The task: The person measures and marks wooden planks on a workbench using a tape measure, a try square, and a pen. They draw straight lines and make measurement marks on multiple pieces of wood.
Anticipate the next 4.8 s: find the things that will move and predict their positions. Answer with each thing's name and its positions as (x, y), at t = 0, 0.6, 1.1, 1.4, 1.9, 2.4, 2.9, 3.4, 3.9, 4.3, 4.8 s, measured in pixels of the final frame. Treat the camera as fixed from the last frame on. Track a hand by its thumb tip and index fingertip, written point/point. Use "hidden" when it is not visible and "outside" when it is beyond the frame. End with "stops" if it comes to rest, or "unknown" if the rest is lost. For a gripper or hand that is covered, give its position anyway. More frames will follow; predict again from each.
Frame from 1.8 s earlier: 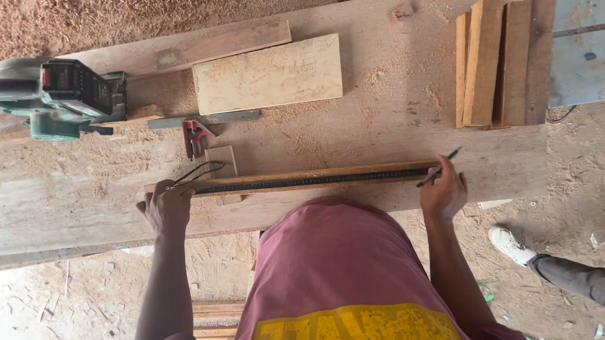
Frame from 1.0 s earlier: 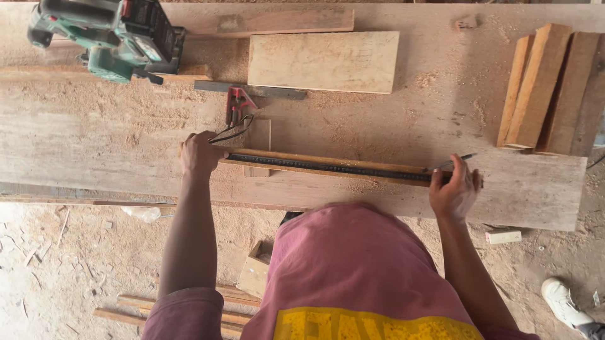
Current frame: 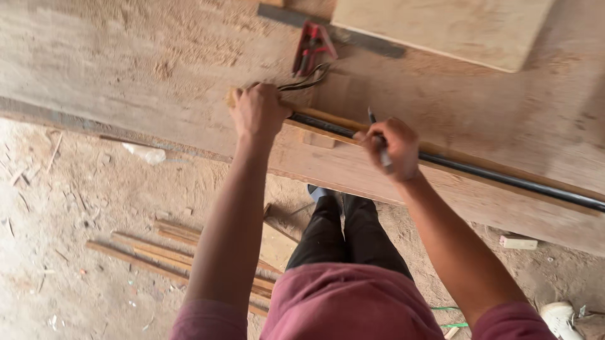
red tape measure with black blade: (274, 109) (297, 114) (300, 115) (298, 114) (295, 115) (283, 115) (274, 157) (279, 153) (309, 175) (299, 180) (334, 183)
gray pen with black end: (379, 141) (374, 137) (386, 126) (384, 123) (382, 122) (379, 119) (429, 197) (416, 194) (391, 208) (431, 219) (368, 196)
medium-length golden wooden plank: (425, 157) (435, 155) (430, 151) (430, 150) (427, 152) (418, 155) (406, 154) stops
left hand: (286, 109)/(279, 100) (294, 100)/(284, 87) (286, 101)/(281, 76) (287, 101)/(277, 74) (289, 102)/(282, 93) (288, 110)/(284, 100) (286, 159)/(282, 156) (299, 154)/(297, 137) (327, 181)/(326, 145) (317, 180)/(315, 155) (359, 197)/(345, 148)
right hand: (359, 132)/(370, 133) (348, 127)/(357, 124) (358, 117)/(374, 126) (354, 116)/(369, 125) (351, 116)/(369, 125) (352, 113)/(364, 119) (400, 195)/(410, 172) (391, 186)/(393, 181) (369, 195)/(374, 188) (412, 213)/(414, 209) (371, 189)/(374, 187)

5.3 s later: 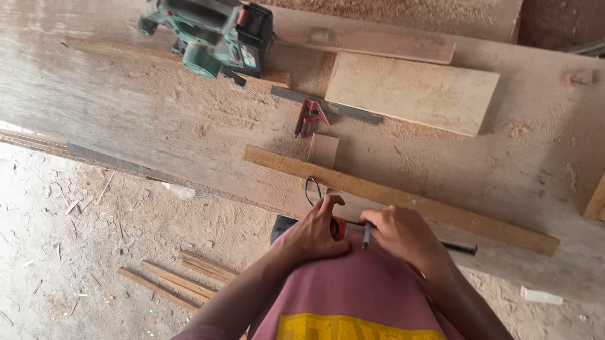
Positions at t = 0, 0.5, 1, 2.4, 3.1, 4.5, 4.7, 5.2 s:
red tape measure with black blade: (336, 228) (326, 230) (339, 221) (216, 151) stops
gray pen with black end: (367, 233) (415, 264) (407, 243) (434, 213) (432, 209) (427, 199) (397, 191) (390, 186)
medium-length golden wooden plank: (399, 199) (399, 199) (399, 199) (425, 201) (434, 200) (438, 198) (446, 199) (443, 197)
try square with red handle: (318, 110) (318, 110) (318, 110) (318, 110) (318, 110) (342, 190) (342, 191) (340, 200)
left hand: (343, 243)/(336, 203) (330, 245)/(336, 225) (344, 227)/(343, 208) (270, 137)/(249, 121) (324, 152)/(301, 129) (325, 186)/(336, 171) (327, 185)/(341, 171) (330, 200)/(340, 182)
right hand: (368, 225)/(364, 219) (388, 263)/(385, 249) (379, 226)/(383, 215) (428, 214)/(433, 191) (418, 211)/(434, 186) (415, 192)/(432, 175) (383, 182)/(402, 164) (377, 175)/(394, 164)

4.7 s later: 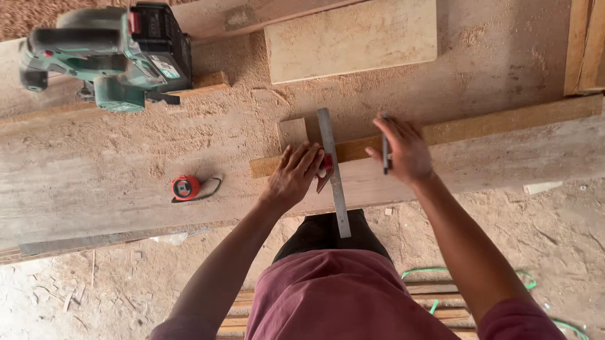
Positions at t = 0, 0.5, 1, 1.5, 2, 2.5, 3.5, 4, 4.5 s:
medium-length golden wooden plank: (435, 134) (432, 134) (429, 135) (425, 135) (424, 135) stops
try square with red handle: (332, 171) (335, 180) (334, 177) (335, 183) (333, 182) (330, 180) (334, 180) stops
left hand: (315, 171)/(322, 151) (323, 185)/(326, 163) (327, 180)/(337, 162) (319, 187)/(330, 165) (317, 192)/(339, 166) (321, 190)/(327, 161) (319, 192)/(331, 163) (323, 188)/(335, 158) (322, 191)/(330, 163)
right hand: (367, 144)/(379, 119) (359, 140)/(371, 122) (358, 142)/(370, 123) (358, 143)/(370, 124) (358, 144)/(369, 124) (360, 143)/(370, 124) (358, 142)/(368, 124) (349, 139)/(352, 141) (350, 140)/(361, 147)

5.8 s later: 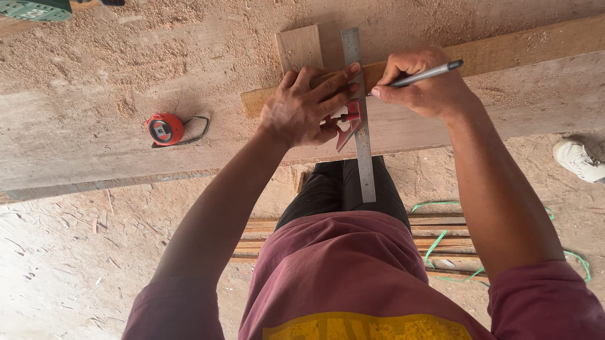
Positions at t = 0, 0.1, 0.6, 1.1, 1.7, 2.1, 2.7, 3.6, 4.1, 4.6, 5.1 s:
gray pen with black end: (418, 77) (417, 77) (413, 85) (415, 89) (413, 91) (401, 105) (399, 115) (413, 170) (514, 123) (513, 49) outside
medium-length golden wooden plank: (468, 59) (467, 58) (466, 58) (462, 58) (461, 57) (459, 59) (463, 59) (479, 54) (482, 54) (473, 47) outside
try square with red handle: (357, 115) (357, 115) (357, 116) (358, 115) (358, 114) (357, 114) (358, 114) (358, 118) (295, 157) (218, 215) (365, 156)
left hand: (334, 129)/(351, 94) (334, 132)/(353, 93) (333, 129)/(349, 95) (337, 130)/(355, 89) (335, 129)/(350, 94) (336, 134)/(356, 94) (336, 129)/(353, 89) (336, 126)/(357, 90) (290, 121)/(282, 103) (239, 170)/(237, 171) (392, 140)/(388, 139)
right hand: (374, 91)/(389, 91) (375, 92)/(390, 92) (375, 70)/(387, 79) (375, 77)/(388, 76) (378, 76)/(388, 77) (370, 86)/(382, 85) (374, 94)/(385, 91) (398, 142)/(399, 135) (484, 110)/(520, 81) (484, 62)/(502, 15) outside

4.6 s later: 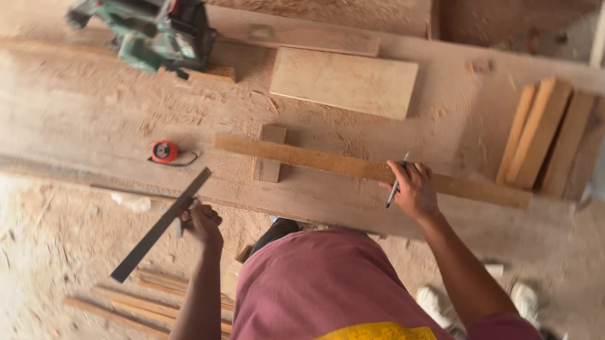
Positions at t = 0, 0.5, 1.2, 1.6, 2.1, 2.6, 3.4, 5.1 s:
gray pen with black end: (397, 181) (407, 95) (392, 189) (416, 144) (333, 182) (239, 193) (88, 257) hidden
medium-length golden wooden plank: (373, 171) (414, 92) (385, 85) stops
try square with red handle: (166, 221) (292, 213) (350, 171) (377, 139) (384, 123) stops
left hand: (198, 200)/(196, 201) (318, 216)/(316, 216) (358, 176)/(364, 187) (315, 214)/(307, 228) (274, 284)/(274, 282) (230, 277)/(234, 283) (207, 321)/(220, 313) (136, 292)/(138, 281)
right hand: (383, 184)/(392, 160) (396, 105)/(403, 75) (378, 187)/(380, 173) (402, 141)/(407, 133) (322, 189)/(317, 184) (234, 206)/(238, 200) (96, 268)/(98, 261) (174, 303)/(176, 314)

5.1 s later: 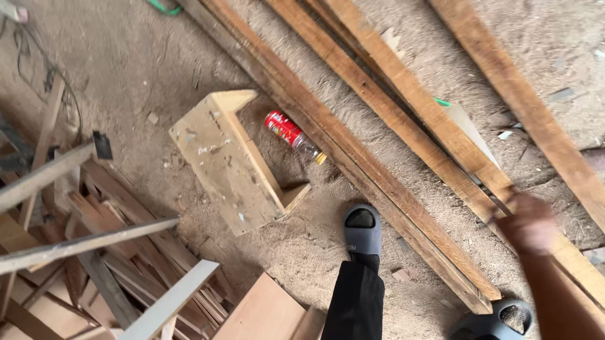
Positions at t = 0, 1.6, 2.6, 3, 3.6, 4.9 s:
gray pen with black end: hidden (492, 225) hidden hidden hidden outside
long brown wooden plank: (402, 127) (401, 118) hidden outside outside outside
right hand: (487, 204)/(509, 179) (477, 212)/(491, 201) unknown

